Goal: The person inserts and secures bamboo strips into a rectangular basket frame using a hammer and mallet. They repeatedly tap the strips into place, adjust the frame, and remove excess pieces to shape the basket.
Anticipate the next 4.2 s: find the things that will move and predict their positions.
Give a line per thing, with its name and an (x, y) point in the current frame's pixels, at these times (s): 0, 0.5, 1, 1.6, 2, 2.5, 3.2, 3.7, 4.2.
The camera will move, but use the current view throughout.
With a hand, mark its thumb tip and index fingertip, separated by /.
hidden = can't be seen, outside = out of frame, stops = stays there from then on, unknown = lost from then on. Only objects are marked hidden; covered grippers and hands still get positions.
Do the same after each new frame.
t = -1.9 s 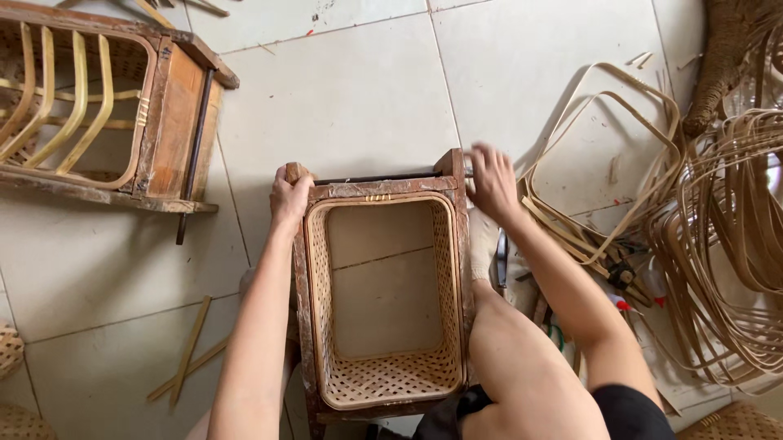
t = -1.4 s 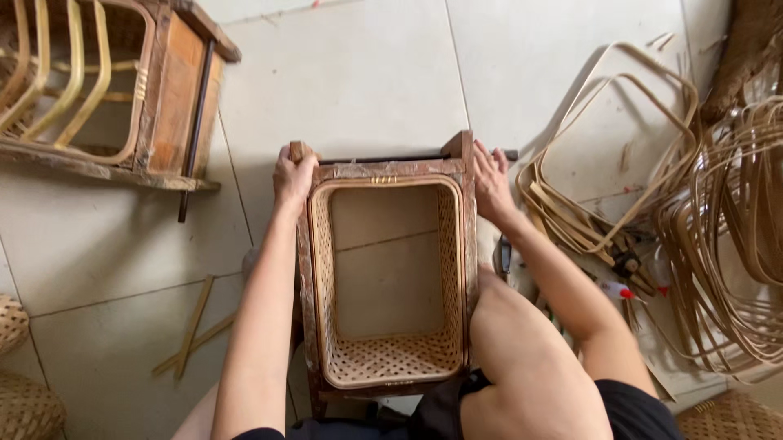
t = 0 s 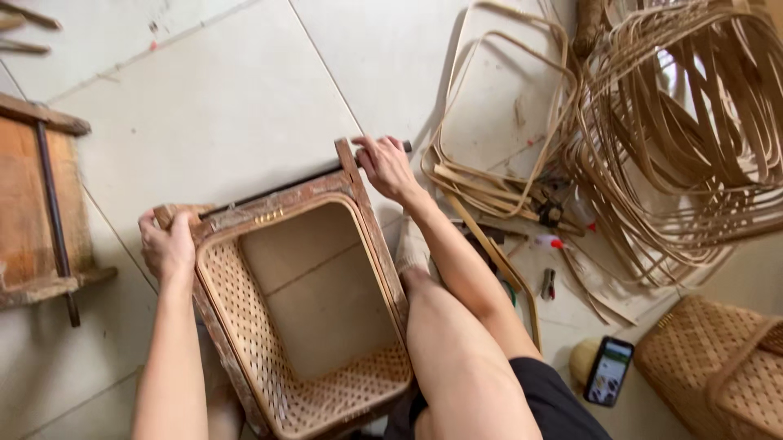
wooden clamp mold frame: (300, 308) (297, 313) (301, 306) (303, 301) (311, 313) (311, 312) (312, 309) (251, 227) (272, 194)
rectangular woven bamboo basket: (302, 313) (300, 319) (304, 311) (306, 306) (313, 317) (315, 316) (314, 314) (252, 229) (270, 193)
black metal socket wrench: (389, 150) (385, 151) (385, 142) (391, 138) (384, 150) (247, 169) (387, 234) (407, 169) (479, 269)
left hand: (188, 213)/(156, 210) (181, 216)/(152, 212) (182, 213)/(151, 209) (188, 214)/(153, 207) (185, 217)/(162, 212) (178, 216)/(179, 224) (254, 331)/(207, 315) (203, 277)/(144, 228) (259, 335)/(241, 332)
right hand: (360, 141)/(354, 129) (358, 144)/(350, 132) (356, 146)/(347, 133) (359, 142)/(351, 130) (387, 140)/(370, 131) (259, 181)/(234, 167) (377, 245)/(382, 231) (398, 180)/(404, 158) (472, 283)/(477, 264)

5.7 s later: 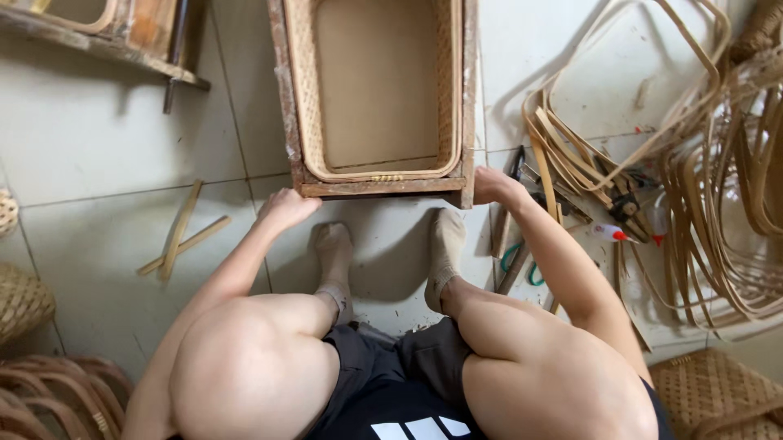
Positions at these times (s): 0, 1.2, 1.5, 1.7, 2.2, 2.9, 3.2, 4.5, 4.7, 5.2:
wooden clamp mold frame: (379, 79) (369, 69) (358, 60) (359, 51) (352, 55) (357, 60) (356, 59) (363, 67) (370, 65) (381, 69)
rectangular woven bamboo basket: (377, 73) (369, 66) (360, 57) (360, 49) (353, 53) (358, 58) (357, 56) (364, 62) (371, 60) (380, 64)
black metal socket wrench: hidden (488, 192) (492, 181) (497, 181) (493, 178) (489, 181) (489, 174) (484, 182) hidden hidden
left hand: (319, 202)/(306, 201) (324, 200)/(304, 204) (322, 197)/(303, 196) (320, 196)/(302, 197) (321, 198)/(300, 199) (320, 198)/(300, 200) (323, 196)/(299, 200) (320, 197)/(308, 188) (323, 198)/(308, 171) (324, 201)/(308, 177)
right hand: (461, 197)/(463, 189) (488, 175)/(483, 166) (494, 169)/(488, 153) (501, 163)/(494, 146) (494, 169)/(488, 156) (496, 170)/(487, 162) (494, 169)/(483, 161) (475, 209)/(485, 164) (453, 197)/(477, 151) (456, 196)/(476, 159)

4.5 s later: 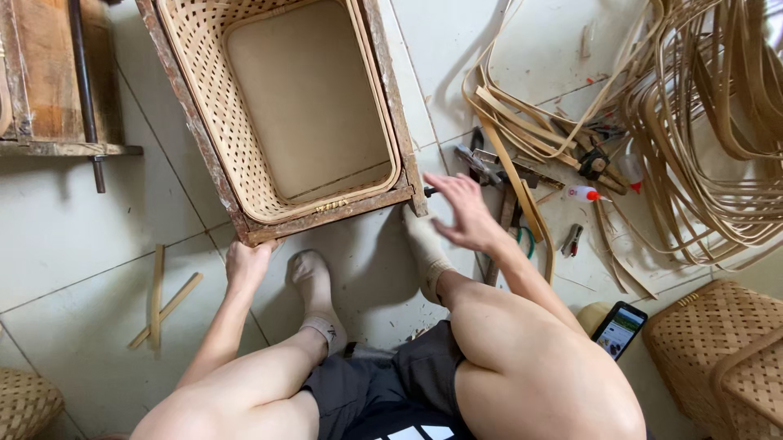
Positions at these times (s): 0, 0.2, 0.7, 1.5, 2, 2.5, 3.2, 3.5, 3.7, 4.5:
wooden clamp mold frame: (284, 98) (285, 99) (299, 100) (284, 97) (316, 96) (314, 96) (316, 95) (314, 89) stops
rectangular woven bamboo basket: (284, 93) (284, 94) (295, 96) (280, 94) (306, 96) (298, 102) (298, 104) (297, 95) (299, 94) (303, 90)
wooden-handled knife: (477, 161) (477, 161) (477, 161) (477, 161) (502, 215) (247, 106) (233, 83) (289, 204) (305, 233) (307, 235)
left hand: (275, 242)/(262, 233) (277, 243)/(256, 219) (280, 244)/(258, 223) (251, 216)/(240, 195) (285, 210)/(267, 189) (282, 212)/(252, 187) (283, 214)/(250, 187) (310, 226)/(252, 186) (314, 228)/(254, 184) (316, 225)/(257, 182)
right hand: (432, 220)/(429, 173) (407, 212)/(417, 162) (408, 213)/(417, 171) (458, 215)/(474, 192) (489, 265)/(476, 258) (218, 149)/(204, 105) (229, 132)/(213, 92) (264, 251)/(257, 217) (287, 278)/(277, 239) (296, 271)/(284, 241)

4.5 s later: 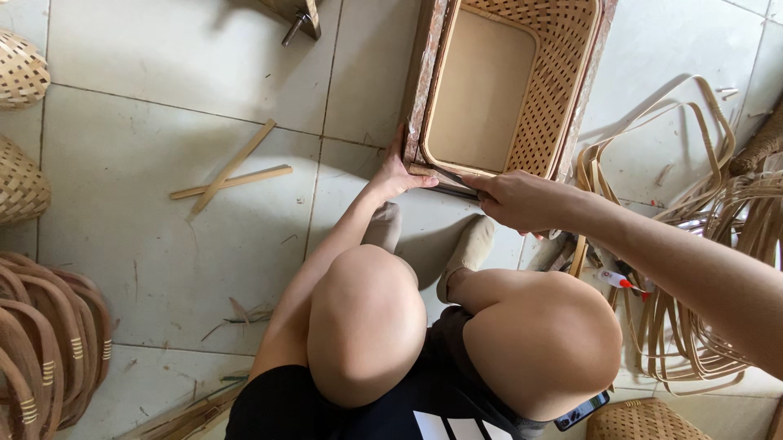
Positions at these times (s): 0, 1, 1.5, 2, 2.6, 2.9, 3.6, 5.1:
wooden clamp mold frame: (508, 79) (499, 84) (491, 81) (499, 79) (494, 73) (487, 74) (492, 67) (472, 76)
rectangular woven bamboo basket: (509, 76) (502, 79) (496, 75) (500, 75) (496, 66) (498, 67) (498, 60) (481, 69)
wooden-handled knife: (465, 183) (520, 191) (513, 185) (541, 172) (566, 161) stops
left hand: (436, 183)/(400, 122) (428, 181)/(407, 124) (426, 180)/(395, 117) (470, 181)/(472, 169) (475, 175)/(476, 165) (437, 104)/(431, 59) (417, 92)/(429, 47) (410, 88)/(411, 50)
right hand: (483, 201)/(466, 176) (534, 211)/(513, 186) (553, 209)/(516, 187) (586, 217)/(601, 189) (516, 217)/(539, 191) (539, 214)/(553, 185) (536, 148)/(566, 97) (525, 208)/(524, 203)

